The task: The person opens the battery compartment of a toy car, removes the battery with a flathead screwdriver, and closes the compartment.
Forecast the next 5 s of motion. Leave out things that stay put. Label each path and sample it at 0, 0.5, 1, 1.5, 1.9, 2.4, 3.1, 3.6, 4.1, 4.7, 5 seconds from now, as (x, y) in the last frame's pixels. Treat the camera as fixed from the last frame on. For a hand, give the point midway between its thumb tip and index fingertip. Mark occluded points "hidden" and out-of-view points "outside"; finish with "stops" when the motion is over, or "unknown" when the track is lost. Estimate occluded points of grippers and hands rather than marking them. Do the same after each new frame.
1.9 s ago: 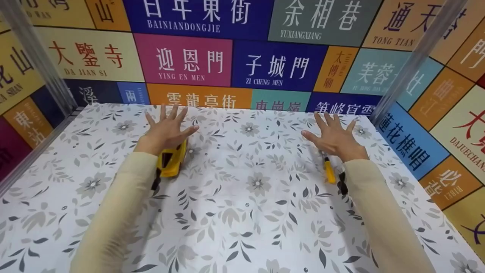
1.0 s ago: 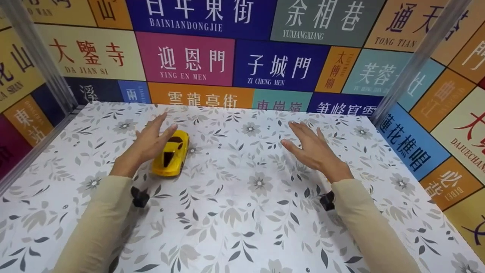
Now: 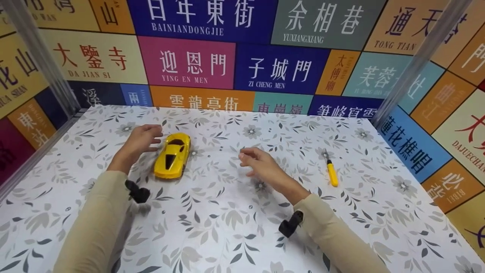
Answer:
yellow toy car: (173, 156) (173, 156) (173, 156) (173, 156) (172, 157) (172, 156) (181, 154) (196, 159) (213, 164) (229, 167) (238, 168)
left hand: (166, 123) (165, 126) (168, 125) (172, 129) (174, 131) (175, 134) (173, 131) (184, 135) (196, 144) (210, 148) (218, 149)
right hand: (245, 149) (223, 154) (203, 155) (192, 158) (188, 159) (187, 161) (197, 158) (216, 162) (239, 167) (258, 168) (268, 166)

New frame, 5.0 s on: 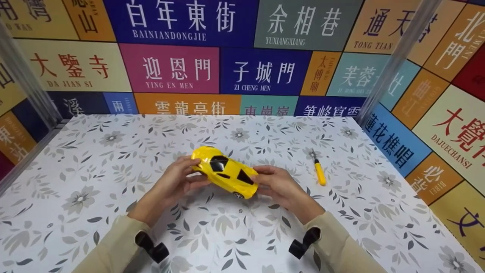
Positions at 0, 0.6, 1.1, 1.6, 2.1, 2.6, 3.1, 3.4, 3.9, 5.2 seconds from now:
yellow toy car: (225, 172) (245, 165) (250, 165) (250, 168) (249, 169) (248, 168) (247, 163) stops
left hand: (205, 154) (223, 154) (226, 158) (226, 163) (223, 160) (223, 158) stops
right hand: (256, 169) (278, 165) (286, 153) (284, 156) (283, 155) (282, 159) (279, 162) (277, 159) (279, 158) (280, 153)

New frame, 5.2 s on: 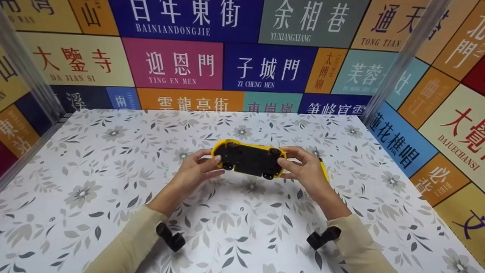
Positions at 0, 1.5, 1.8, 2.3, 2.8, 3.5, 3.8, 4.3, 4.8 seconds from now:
yellow toy car: (249, 159) (246, 183) (245, 186) (246, 180) (247, 178) (247, 174) (245, 176) stops
black battery cover: (251, 160) (246, 183) (245, 187) (246, 180) (247, 178) (247, 174) (245, 176) stops
left hand: (224, 153) (230, 153) (229, 153) (230, 153) (236, 156) (238, 165) (238, 168) stops
right hand: (283, 151) (262, 174) (260, 177) (263, 174) (263, 169) (264, 166) (264, 167) (263, 170) (256, 171)

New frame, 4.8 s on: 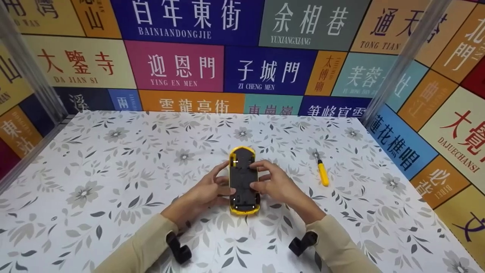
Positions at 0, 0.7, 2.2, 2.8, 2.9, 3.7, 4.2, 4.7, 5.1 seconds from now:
black battery cover: (243, 179) (242, 179) (242, 177) (262, 155) (264, 153) (281, 154) (283, 165) (283, 168) (283, 169)
right hand: (256, 172) (252, 171) (255, 167) (276, 147) (279, 145) (295, 146) (295, 155) stops

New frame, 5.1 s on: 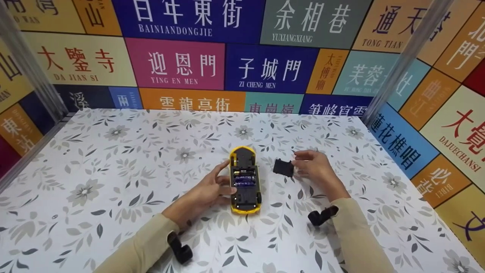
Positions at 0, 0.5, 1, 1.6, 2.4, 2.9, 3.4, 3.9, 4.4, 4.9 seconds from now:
yellow-handled screwdriver: (323, 170) (323, 170) (323, 170) (323, 170) (323, 167) (320, 161) (316, 146) (311, 139) (296, 139) (285, 143)
right hand: (298, 154) (311, 145) (325, 149) (330, 163) (328, 173) (331, 164) (326, 140) (317, 126) (304, 125) (296, 129)

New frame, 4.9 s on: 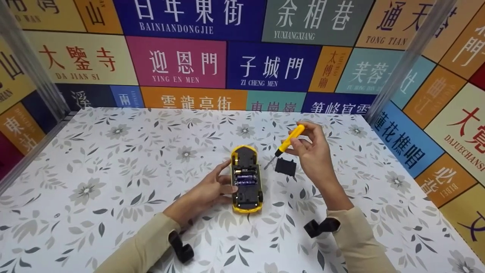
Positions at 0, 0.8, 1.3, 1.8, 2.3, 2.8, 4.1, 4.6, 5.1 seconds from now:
yellow-handled screwdriver: (287, 143) (276, 150) (273, 151) (269, 153) (268, 156) (268, 155) (281, 153) (273, 154) (264, 157)
right hand: (299, 128) (288, 136) (284, 138) (279, 142) (277, 146) (277, 146) (296, 142) (285, 143) (271, 149)

